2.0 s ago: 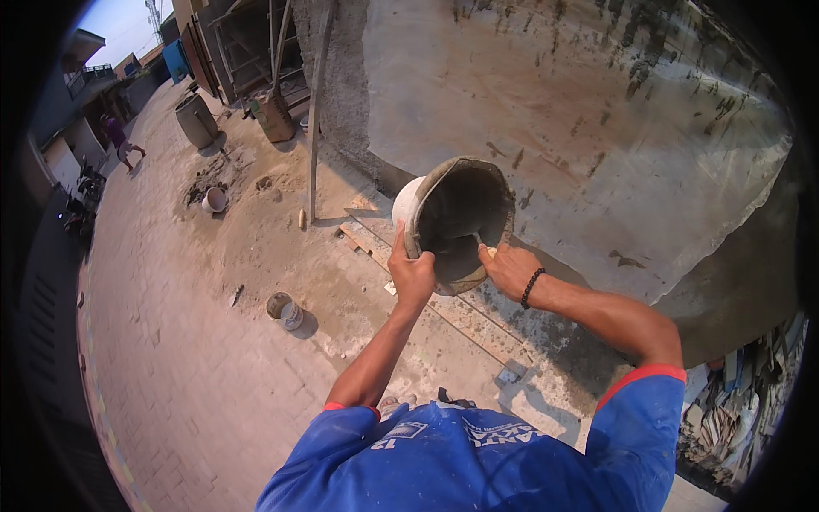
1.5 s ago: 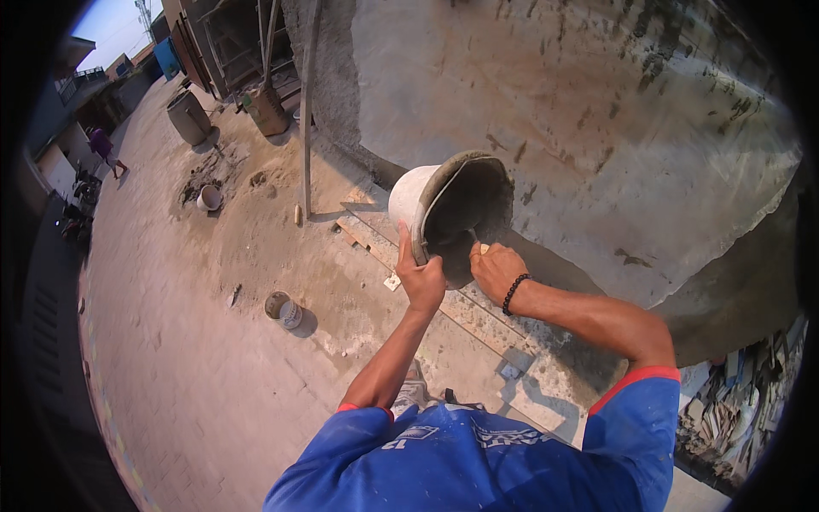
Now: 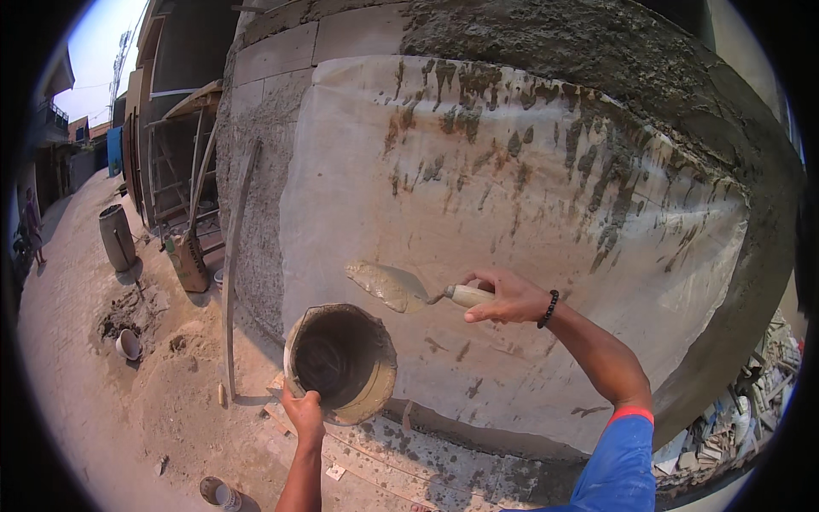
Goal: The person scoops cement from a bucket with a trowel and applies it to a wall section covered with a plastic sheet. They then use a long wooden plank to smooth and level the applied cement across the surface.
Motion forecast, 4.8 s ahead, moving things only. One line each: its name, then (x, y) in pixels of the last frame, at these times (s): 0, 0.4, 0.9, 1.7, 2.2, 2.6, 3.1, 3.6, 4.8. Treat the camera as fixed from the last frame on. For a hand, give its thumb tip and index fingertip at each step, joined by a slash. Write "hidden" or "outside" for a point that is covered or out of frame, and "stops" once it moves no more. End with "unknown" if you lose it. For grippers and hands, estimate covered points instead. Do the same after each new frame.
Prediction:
cement-coated white bucket: (340, 364) (368, 390) (354, 409) (376, 402) (375, 402) (371, 406) (371, 396) (352, 381) (376, 415)
wooden-handled cement trowel: (416, 291) (496, 45) outside (546, 4) outside (621, 5) outside outside (644, 107)
left hand: (316, 395)/(302, 369) (348, 414)/(335, 393) (342, 428)/(325, 414) (345, 411)/(329, 397) (349, 410)/(332, 395) (353, 411)/(335, 396) (349, 406)/(332, 391) (333, 399)/(317, 384) (357, 432)/(341, 413)
right hand: (467, 320)/(463, 290) (555, 68)/(555, 56) outside/(596, 4) (570, 13)/outside (594, 0)/outside (638, 17)/(636, 9) outside outside (662, 143)/(668, 129)

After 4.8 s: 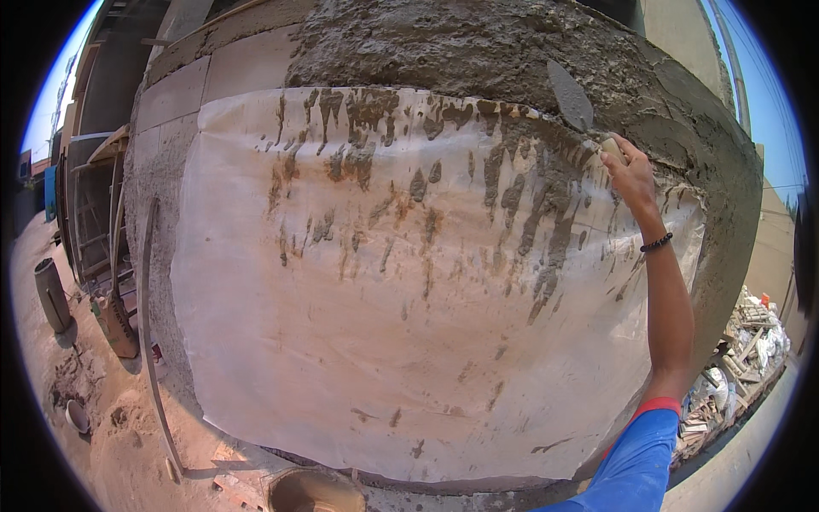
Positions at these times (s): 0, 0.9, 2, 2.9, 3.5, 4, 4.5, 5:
cement-coated white bucket: (315, 493) outside hidden outside hidden hidden hidden hidden
wooden-handled cement trowel: (584, 115) outside hidden outside hidden hidden hidden hidden
long straightedge plank: (146, 335) (146, 335) (146, 335) (146, 335) (146, 335) (146, 335) (138, 345) (113, 313)
left hand: outside/(277, 495) outside unknown
right hand: (605, 156)/(610, 137) outside outside outside outside (152, 332)/(180, 324) (133, 335)/(145, 326) (91, 329)/(108, 314)

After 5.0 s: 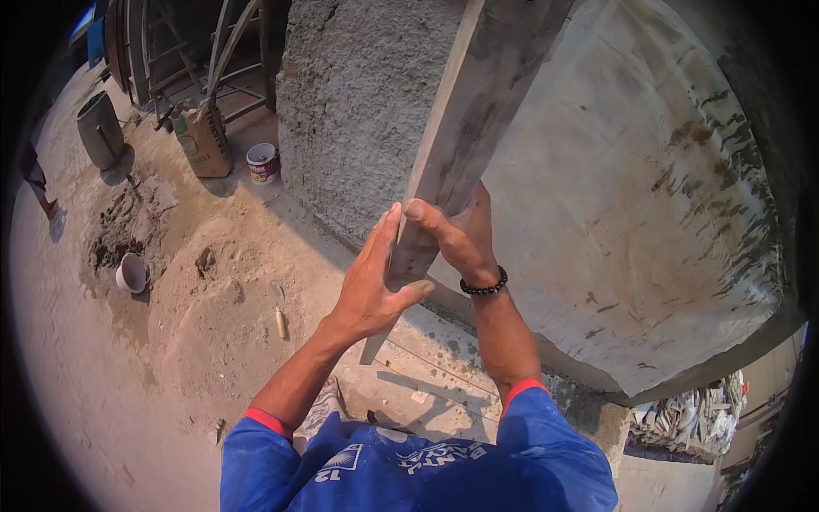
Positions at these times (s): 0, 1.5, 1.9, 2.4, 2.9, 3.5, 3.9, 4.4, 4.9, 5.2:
long straightedge plank: (450, 166) (314, 236) (343, 234) (428, 290) (507, 312) (541, 321) (587, 377) (655, 360) (686, 329) (718, 286)
left hand: (426, 289)/(395, 208) (385, 334)/(399, 210) (413, 323)/(441, 245) (562, 399)/(578, 358) (632, 400)/(621, 359) (622, 370)/(610, 339) (548, 330)/(534, 320) (605, 360)/(596, 353) (585, 336)/(575, 328) (619, 307)/(608, 300)
right hand: (408, 205)/(428, 163) (474, 419)/(469, 434) (486, 442)/(486, 456) (512, 471)/(508, 482) (542, 489)/(535, 497) (608, 416)/(595, 404) (651, 412)/(646, 410) (703, 382)/(704, 374) (734, 353)/(735, 346) (759, 310)/(753, 313)

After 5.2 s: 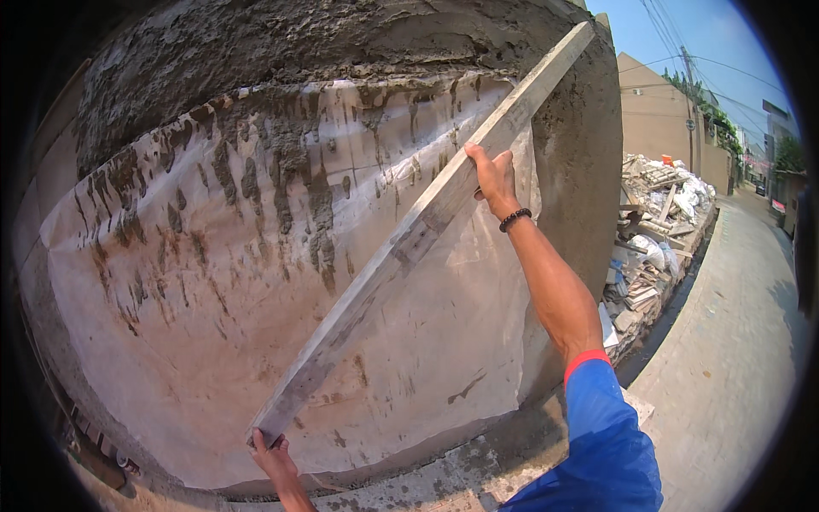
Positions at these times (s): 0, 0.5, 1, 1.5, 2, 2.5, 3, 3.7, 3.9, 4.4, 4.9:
long straightedge plank: (429, 218) (404, 176) (401, 177) (407, 169) (384, 169) (380, 165) (372, 163) (376, 166) (366, 154) (357, 160) (352, 150)
left hand: (252, 434)/(257, 430) (260, 390)/(235, 388) (274, 393)/(247, 383) (280, 383)/(262, 363) (245, 376)/(228, 355) (251, 377)/(233, 354) (252, 372)/(234, 350) (270, 379)/(251, 355) (258, 364)/(239, 340) (252, 367)/(233, 345) (246, 357)/(228, 332)
right hand: (466, 147)/(487, 159) (440, 106)/(468, 116) (432, 118)/(478, 97) (434, 115)/(477, 97) (415, 116)/(461, 92) (413, 107)/(459, 80) (411, 95)/(454, 70) (409, 98)/(449, 69) (414, 71)/(453, 50) (403, 83)/(446, 58) (414, 60)/(451, 43)

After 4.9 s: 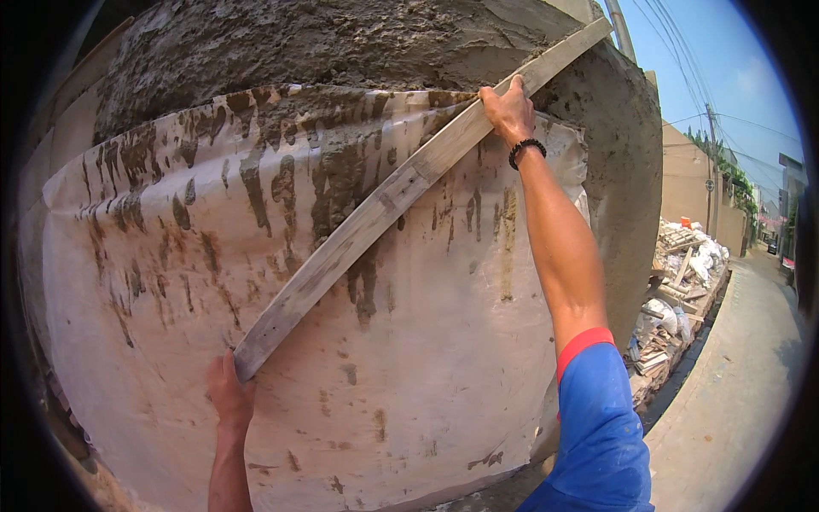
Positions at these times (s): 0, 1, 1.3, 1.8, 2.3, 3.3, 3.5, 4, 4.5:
long straightedge plank: (409, 179) (401, 174) (394, 173) (381, 160) (394, 127) (445, 357) (495, 443) outside outside
left hand: (246, 384)/(229, 353) (250, 374)/(233, 341) (232, 388)/(216, 358) (225, 364)/(207, 332) (231, 346)/(214, 312) (247, 453)/(236, 427) (277, 509)/(272, 488) outside outside
right hand: (485, 92)/(521, 82) (488, 74)/(521, 63) (461, 90)/(505, 75) (474, 64)/(504, 59) (482, 39)/(505, 36) (617, 224)/(608, 218) (599, 362)/(631, 346) (558, 496)/(587, 487) (584, 492)/(608, 486)

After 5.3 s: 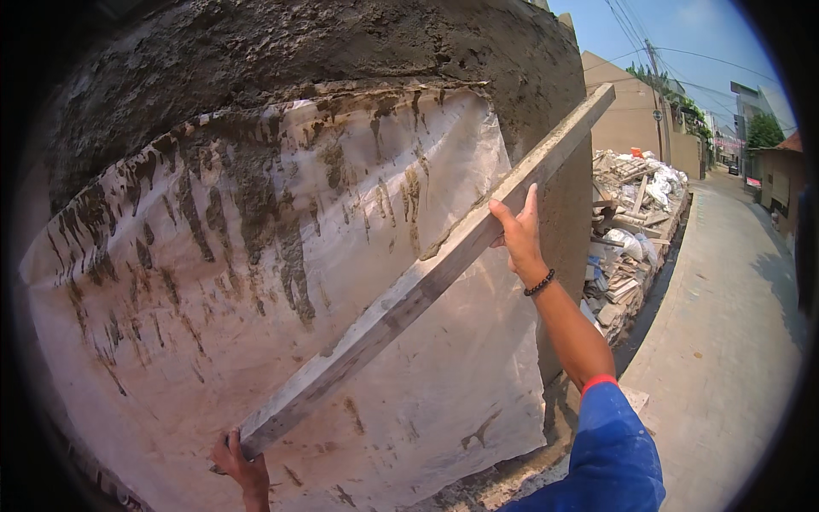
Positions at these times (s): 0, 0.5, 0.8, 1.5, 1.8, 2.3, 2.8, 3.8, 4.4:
long straightedge plank: (442, 269) (450, 231) (467, 236) (478, 211) (477, 208) (478, 176) (477, 175) (482, 169) (503, 173)
left hand: (251, 452)/(233, 432) (324, 459)/(300, 437) (368, 438)/(345, 413) (392, 396)/(369, 377) (393, 391)/(371, 370) (415, 358)/(392, 335) (422, 348)/(400, 326) (435, 349)/(411, 328) (449, 333)/(431, 310)
right hand: (493, 202)/(530, 189) (474, 170)/(512, 153) (480, 187)/(511, 169) (486, 179)/(514, 160) (485, 168)/(511, 150) (492, 118)/(515, 101) (491, 105)/(513, 88) (490, 106)/(511, 86) (516, 110)/(535, 95)

